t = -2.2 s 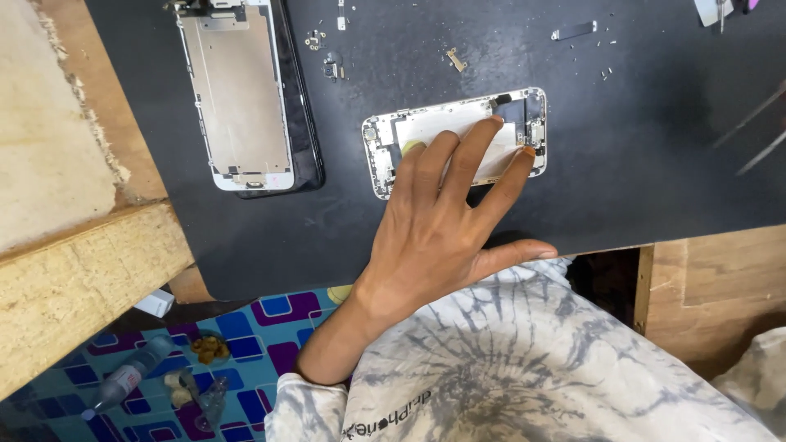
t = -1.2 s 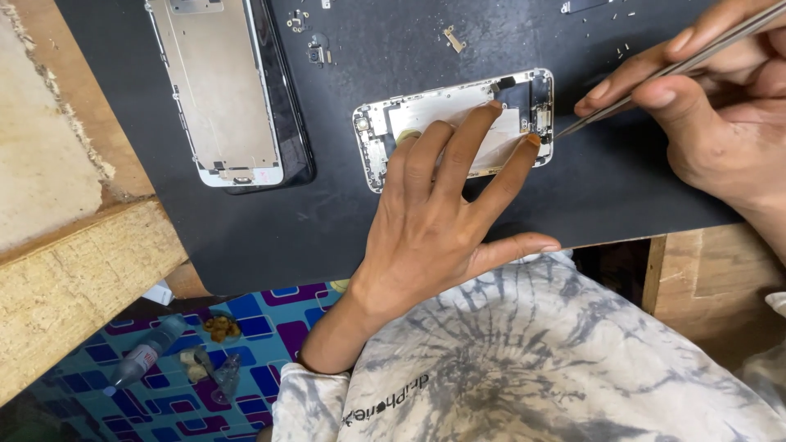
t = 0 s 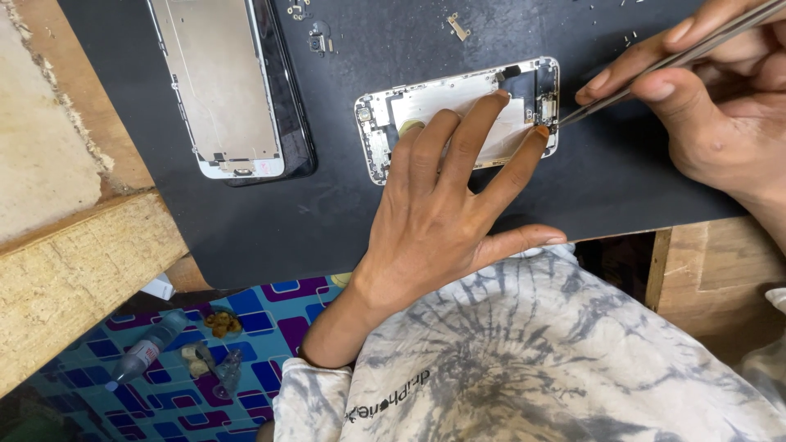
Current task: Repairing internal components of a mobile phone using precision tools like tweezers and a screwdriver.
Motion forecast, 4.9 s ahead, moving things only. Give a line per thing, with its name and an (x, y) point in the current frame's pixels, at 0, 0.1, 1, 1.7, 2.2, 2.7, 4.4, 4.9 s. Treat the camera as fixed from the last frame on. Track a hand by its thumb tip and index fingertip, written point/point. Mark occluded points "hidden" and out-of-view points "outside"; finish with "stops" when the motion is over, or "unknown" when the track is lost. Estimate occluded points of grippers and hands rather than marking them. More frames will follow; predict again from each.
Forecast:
metal tweezers: (678, 61) (678, 62) (678, 60) (680, 64) (680, 69) (677, 74) outside outside
left hand: (571, 229)/(538, 130) (572, 228)/(539, 130) (570, 229)/(541, 131) (571, 229)/(538, 130) (570, 228)/(539, 131) (567, 227)/(538, 130) (583, 241)/(550, 140) (584, 245)/(557, 138)
right hand: (644, 83)/(680, 41) (643, 82)/(677, 40) (648, 84)/(684, 36) (643, 81)/(682, 45) (649, 89)/(689, 45) (642, 89)/(684, 47) outside outside

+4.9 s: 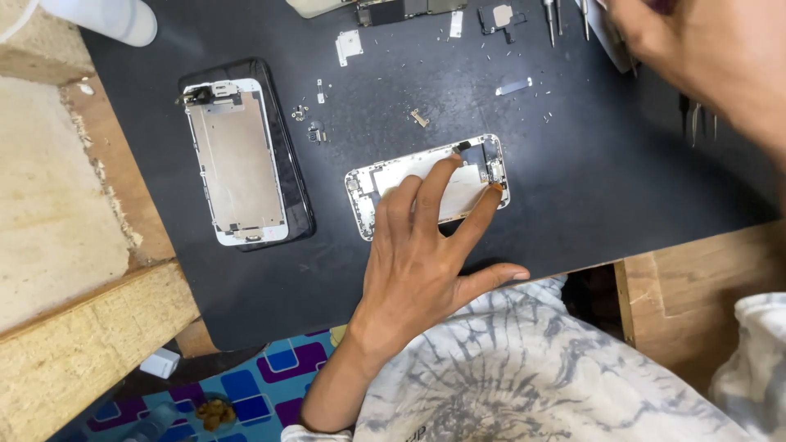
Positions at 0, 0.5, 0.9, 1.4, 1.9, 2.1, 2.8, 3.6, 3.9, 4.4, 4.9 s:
silver screwdriver with red cap: (634, 38) (647, 46) (633, 53) (619, 64) (623, 58) (623, 56) (623, 57) (608, 154) (603, 166) stops
left hand: (530, 269)/(496, 189) (525, 270)/(490, 188) (530, 258)/(492, 179) (531, 256)/(495, 180) (529, 257)/(494, 181) (530, 254)/(495, 180) (531, 256)/(495, 181) (527, 256)/(491, 181) (526, 255)/(490, 182) (522, 251)/(489, 179) (523, 246)/(489, 182)
right hand: outside/(660, 9) outside/(644, 11) (651, 31)/(631, 35) (626, 43)/(612, 54) (649, 23)/(624, 36) (650, 21)/(625, 32) (653, 20)/(623, 23) (568, 170)/(605, 133) (564, 180)/(630, 152) (562, 179)/(587, 142) (563, 178)/(587, 141)

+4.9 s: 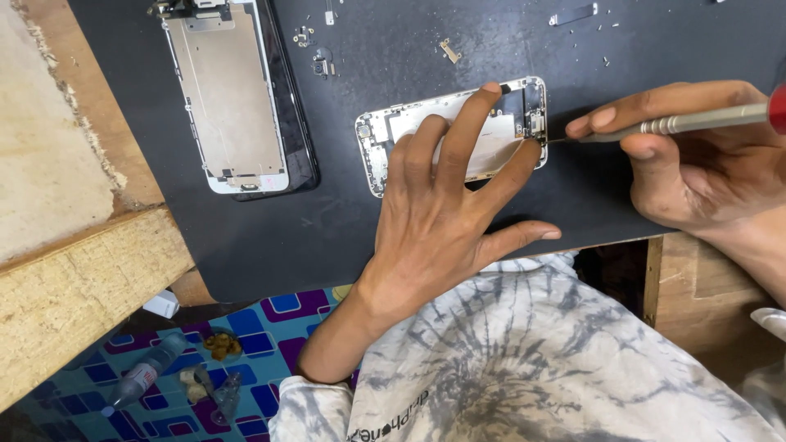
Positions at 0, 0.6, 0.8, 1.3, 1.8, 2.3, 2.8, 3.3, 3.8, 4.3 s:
silver screwdriver with red cap: (682, 123) (678, 131) (676, 132) (661, 134) (634, 152) (624, 150) (618, 154) (618, 150) (699, 64) outside
left hand: (564, 222)/(531, 141) (566, 224)/(535, 144) (570, 224)/(537, 142) (569, 225)/(540, 141) (566, 228)/(535, 142) (565, 230)/(532, 143) (563, 230)/(531, 142) (564, 235)/(532, 141) (564, 234)/(528, 137) (569, 239)/(544, 148)
right hand: (628, 142)/(675, 95) (620, 146)/(755, 137) (621, 145)/(766, 146) (605, 153)/(755, 117) (575, 152)/(685, 136) (570, 152)/(693, 138) (563, 149)/(678, 157) (567, 151)/(681, 151) (717, 51)/(678, 44) outside

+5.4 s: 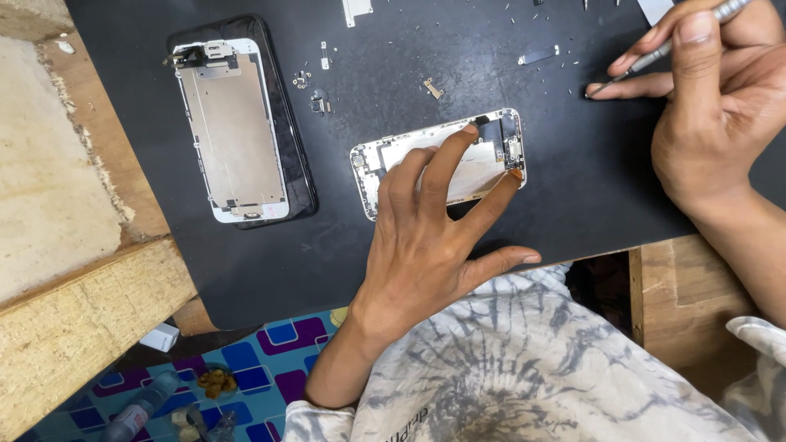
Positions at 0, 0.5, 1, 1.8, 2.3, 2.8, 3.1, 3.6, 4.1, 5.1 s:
silver screwdriver with red cap: (675, 43) (671, 44) (659, 48) (661, 83) (610, 159) (593, 160) (591, 162) (582, 174) (559, 196) (567, 189)
left hand: (542, 255)/(516, 178) (543, 255)/(517, 177) (543, 254)/(518, 178) (537, 250)/(496, 175) (534, 245)/(499, 174) (534, 246)/(496, 175) (534, 246)/(498, 174) (534, 245)/(498, 172) (533, 245)/(495, 177) (532, 246)/(494, 181)
right hand: (695, 17)/(668, 28) (692, 15)/(664, 27) (677, 21)/(671, 13) (626, 85)/(623, 79) (550, 170)/(667, 147) (539, 171)/(640, 149) (537, 176)/(636, 151) (543, 186)/(585, 148) (527, 196)/(600, 213) (523, 184)/(614, 195)

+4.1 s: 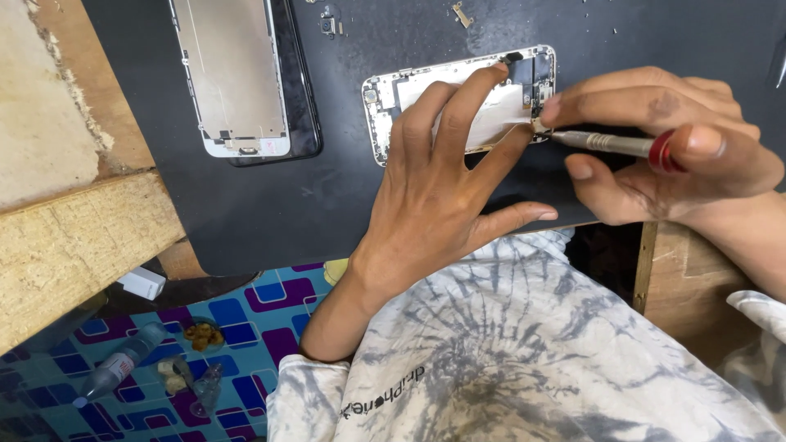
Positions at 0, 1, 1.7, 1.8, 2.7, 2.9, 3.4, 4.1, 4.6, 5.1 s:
silver screwdriver with red cap: (612, 144) (622, 136) outside outside outside outside outside (669, 103) (661, 97) (650, 100)
right hand: (563, 150)/(682, 155) (560, 136)/(702, 132) outside outside outside outside outside (593, 119)/(681, 84) (589, 114)/(742, 75) (582, 121)/(748, 76)

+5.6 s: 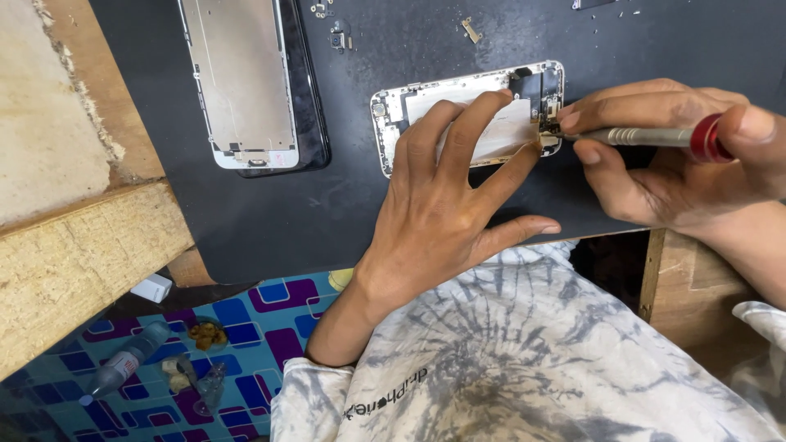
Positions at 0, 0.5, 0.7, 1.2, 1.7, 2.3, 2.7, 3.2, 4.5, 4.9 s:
silver screwdriver with red cap: (641, 138) (632, 148) (634, 142) (633, 141) (626, 148) (704, 34) (699, 28) outside outside (702, 15)
left hand: (561, 220)/(535, 147) (560, 220)/(534, 146) (561, 220)/(535, 145) (561, 221)/(534, 145) (559, 218)/(534, 146) (570, 220)/(547, 145) (572, 218)/(549, 131) (572, 226)/(548, 127) (568, 193)/(509, 93) (566, 191)/(504, 95)
right hand: (575, 139)/(708, 131) (568, 141)/(703, 147) (573, 134)/(724, 142) (571, 145)/(720, 145) (575, 143)/(687, 147) (766, 10)/(702, 12) outside/(693, 16) outside (710, 32)/outside (651, 31)/(659, 11)

